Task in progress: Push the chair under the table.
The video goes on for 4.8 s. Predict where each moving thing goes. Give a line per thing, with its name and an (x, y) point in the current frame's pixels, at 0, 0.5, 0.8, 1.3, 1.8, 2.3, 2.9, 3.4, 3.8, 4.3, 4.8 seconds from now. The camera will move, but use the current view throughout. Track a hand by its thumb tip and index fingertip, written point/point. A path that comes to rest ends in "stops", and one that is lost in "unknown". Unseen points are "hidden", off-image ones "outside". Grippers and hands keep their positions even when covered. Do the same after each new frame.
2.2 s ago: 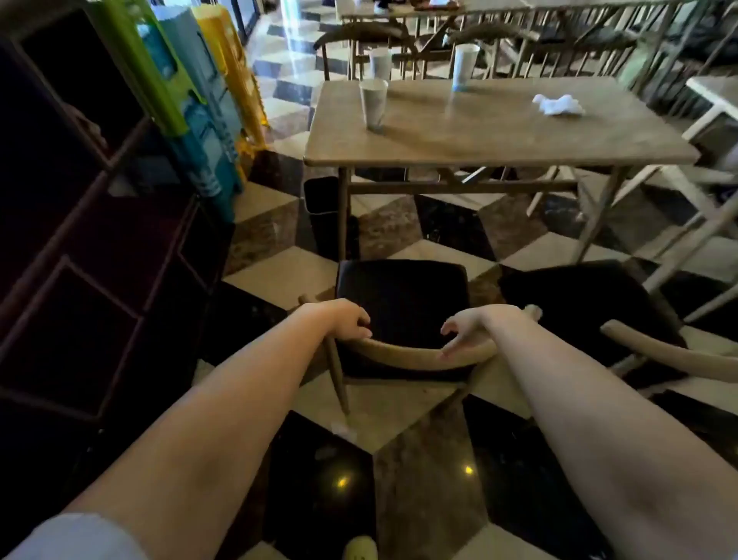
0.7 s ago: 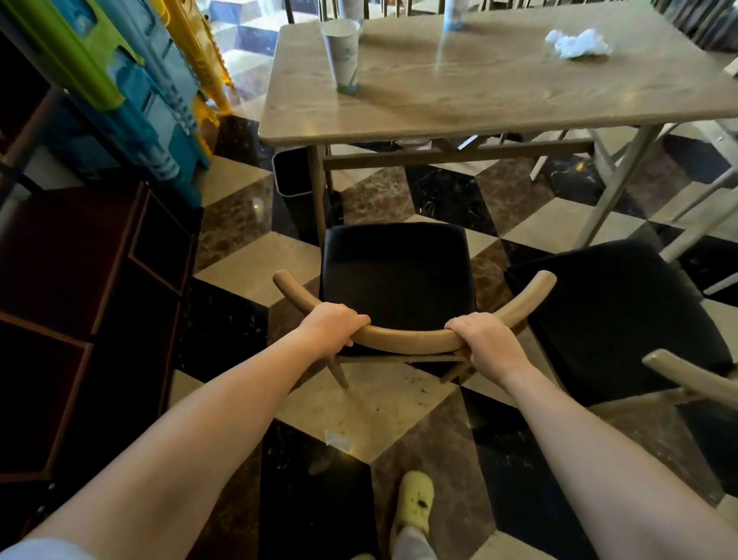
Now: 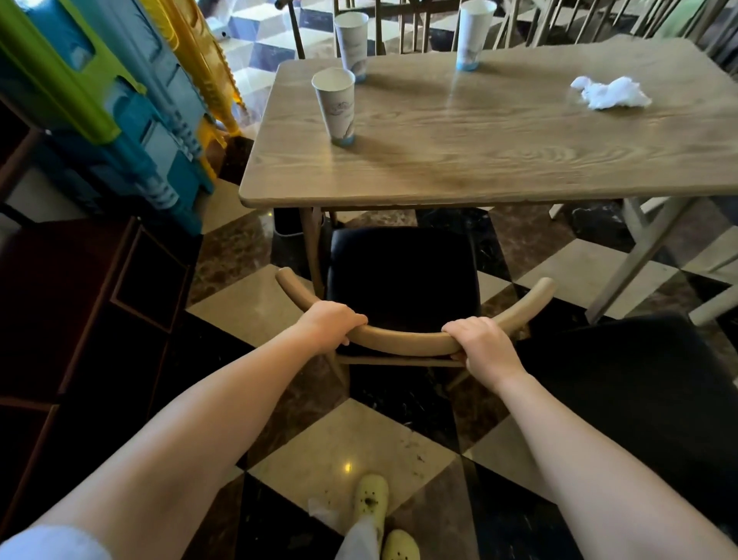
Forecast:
wooden chair with black seat: (404, 300) (402, 269) stops
wooden chair with black seat: (646, 404) (646, 404) (646, 404) (646, 404) (646, 404) (646, 404) (646, 404) (646, 404) (646, 404) (630, 414) (621, 408)
left hand: (349, 330)/(365, 320) (353, 280)/(368, 269) (359, 280)/(374, 267) (357, 284)/(367, 250) (388, 364)/(385, 325) outside/(420, 550) outside outside outside outside outside
right hand: (466, 350)/(446, 330) (464, 296)/(441, 279) (466, 288)/(443, 274) (461, 291)/(445, 274) (434, 371)/(458, 323) outside/(510, 558) outside outside outside outside outside

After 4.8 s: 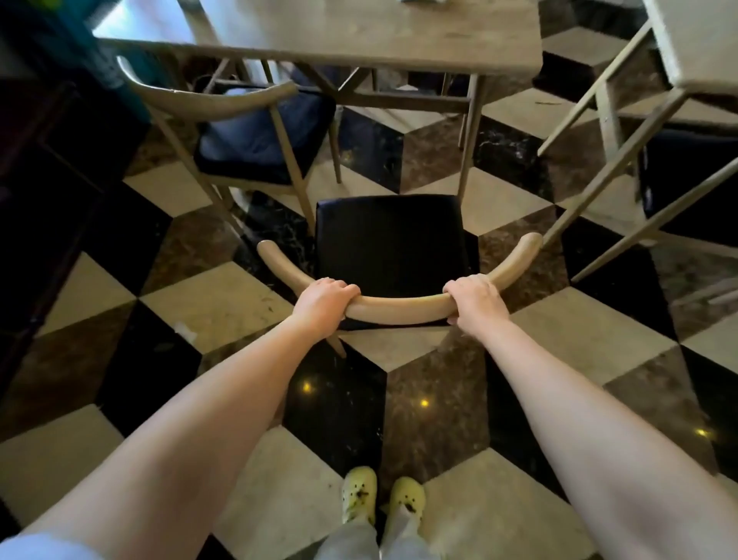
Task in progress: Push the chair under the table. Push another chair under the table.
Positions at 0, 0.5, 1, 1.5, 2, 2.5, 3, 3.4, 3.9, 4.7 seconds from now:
wooden chair with black seat: (392, 263) (392, 249) (393, 216) (400, 174) (395, 148) (398, 133) (397, 121) (396, 118) (393, 124) (343, 69)
left hand: (347, 311)/(360, 290) (343, 283)/(352, 272) (342, 228)/(351, 219) (347, 167)/(356, 163) (343, 135)/(354, 133) (356, 124)/(367, 119) (350, 113)/(362, 106) (351, 117)/(363, 105) (359, 135)/(351, 98) (224, 174)/(227, 170)
right hand: (450, 310)/(446, 288) (455, 291)/(449, 272) (448, 246)/(443, 224) (446, 191)/(443, 166) (438, 150)/(433, 137) (453, 134)/(444, 121) (440, 128)/(434, 113) (431, 124)/(430, 107) (417, 139)/(437, 99) (276, 173)/(303, 165)

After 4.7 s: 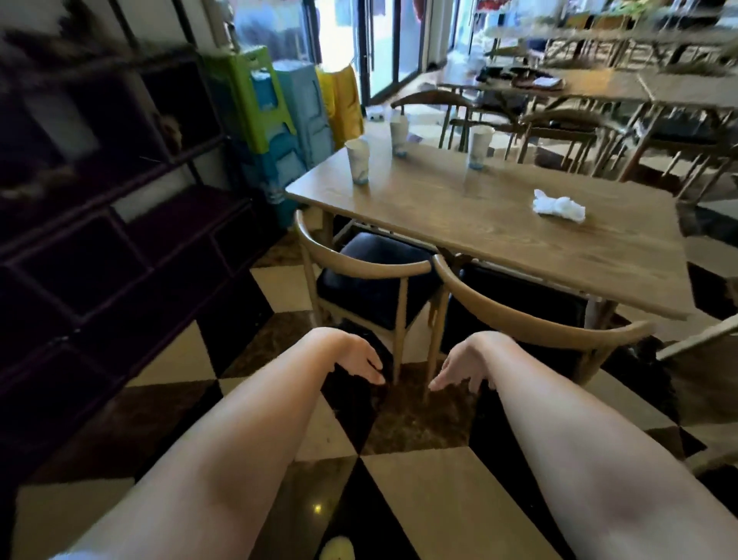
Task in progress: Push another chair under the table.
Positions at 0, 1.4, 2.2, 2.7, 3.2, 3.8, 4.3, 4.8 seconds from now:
left hand: (382, 378)/(380, 362) (220, 149)/(224, 155) (271, 169)/(274, 175) (307, 142)/(308, 149) (349, 114)/(350, 120) (410, 92)/(413, 97) (443, 101)/(447, 107) (441, 100)/(446, 107)
right hand: (429, 392)/(448, 375) (251, 143)/(263, 150) (292, 166)/(302, 168) (322, 141)/(328, 149) (358, 118)/(364, 127) (415, 100)/(417, 110) (432, 107)/(429, 113) (428, 108)/(428, 114)

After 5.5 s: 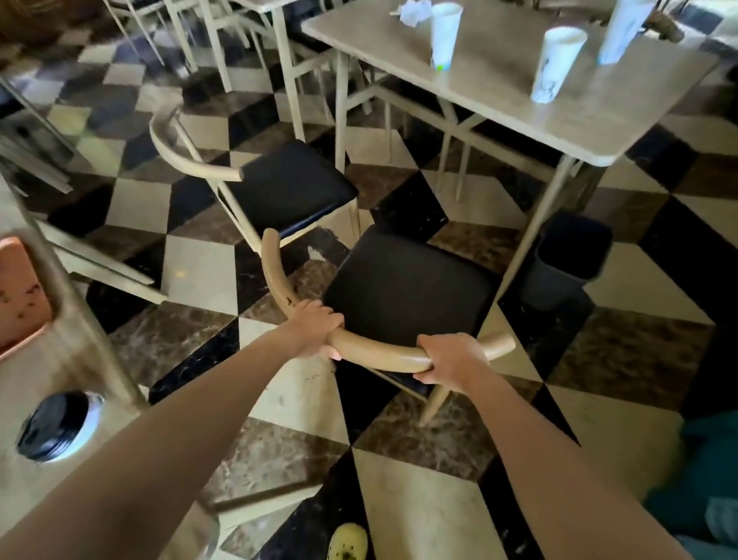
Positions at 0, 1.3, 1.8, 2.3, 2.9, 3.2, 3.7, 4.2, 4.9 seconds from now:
wooden chair with black seat: (398, 312) (401, 309) (398, 312) (405, 300) (427, 265) (429, 249) (432, 220) (448, 204) (460, 204)
left hand: (343, 354)/(340, 326) (324, 327)/(326, 314) (285, 319)/(315, 304) (307, 297)/(325, 293) (354, 230)/(369, 230) (361, 210)/(375, 209) (355, 151)/(365, 158) (377, 121)/(391, 128) (403, 120)/(418, 121)
right hand: (414, 370)/(424, 355) (424, 353)/(431, 337) (415, 377)/(421, 352) (430, 347)/(431, 338) (465, 284)/(465, 275) (469, 254)/(468, 247) (441, 199)/(444, 193) (451, 165)/(453, 161) (476, 154)/(481, 148)

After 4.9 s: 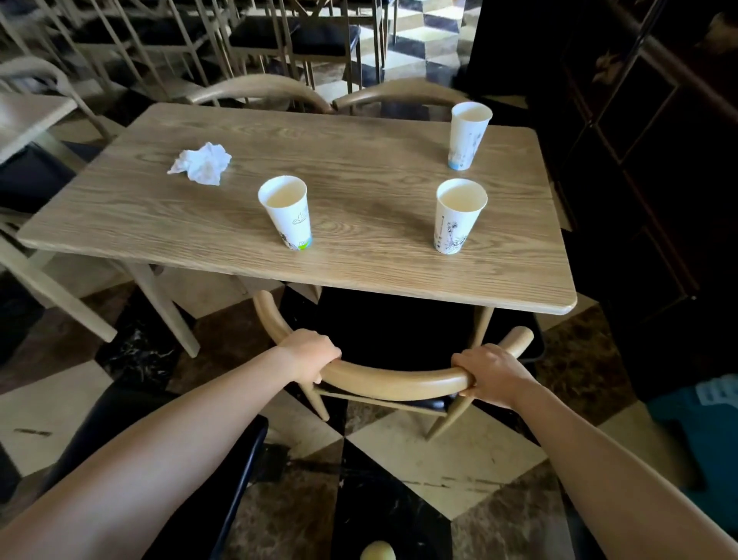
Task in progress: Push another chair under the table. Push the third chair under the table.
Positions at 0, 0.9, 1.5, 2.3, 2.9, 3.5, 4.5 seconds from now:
wooden chair with black seat: (144, 462) (144, 462) (144, 462) (144, 462) (146, 489) (168, 493) (166, 458)
left hand: (319, 373)/(334, 354) (334, 383)/(347, 363) (349, 399)/(341, 352) outside outside outside outside
right hand: (455, 384)/(452, 369) (454, 417)/(461, 379) (449, 398)/(463, 351) outside outside outside outside

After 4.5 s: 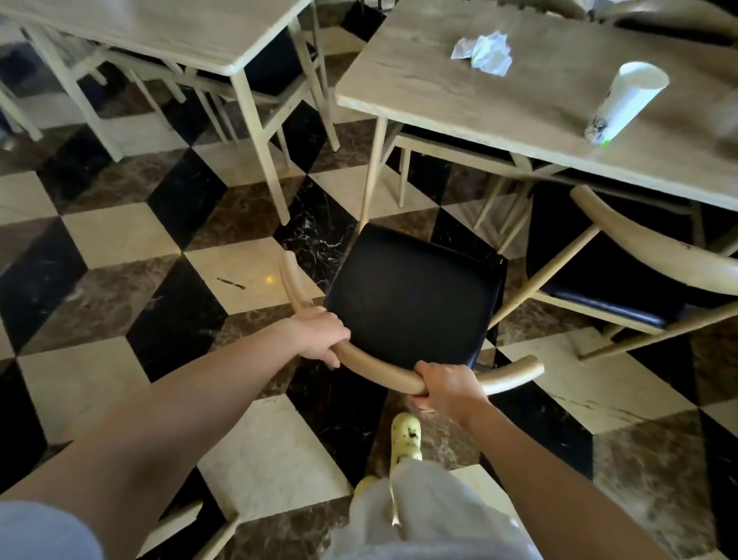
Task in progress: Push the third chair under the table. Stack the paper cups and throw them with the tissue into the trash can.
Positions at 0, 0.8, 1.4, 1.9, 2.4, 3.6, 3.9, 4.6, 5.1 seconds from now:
wooden chair with black seat: (406, 312) (415, 276) (431, 255) (435, 236) (435, 228) (439, 215) (445, 219) stops
white paper cup with green mark: (624, 103) (624, 103) (624, 103) (624, 103) (624, 103) (624, 103) (624, 103) (624, 103) (650, 100)
left hand: (341, 362)/(341, 345) (365, 283)/(368, 267) (394, 240)/(394, 228) (404, 215)/(405, 203) (405, 195)/(406, 185) (424, 203)/(418, 169) (489, 186)/(477, 177) (637, 99)/(624, 51) (677, 97)/(658, 57)
right hand: (408, 393)/(416, 379) (429, 309)/(437, 297) (451, 275)/(458, 262) (455, 240)/(466, 230) (459, 214)/(465, 203) (482, 224)/(487, 189) (524, 213)/(526, 197) (694, 126)/(693, 141) outside

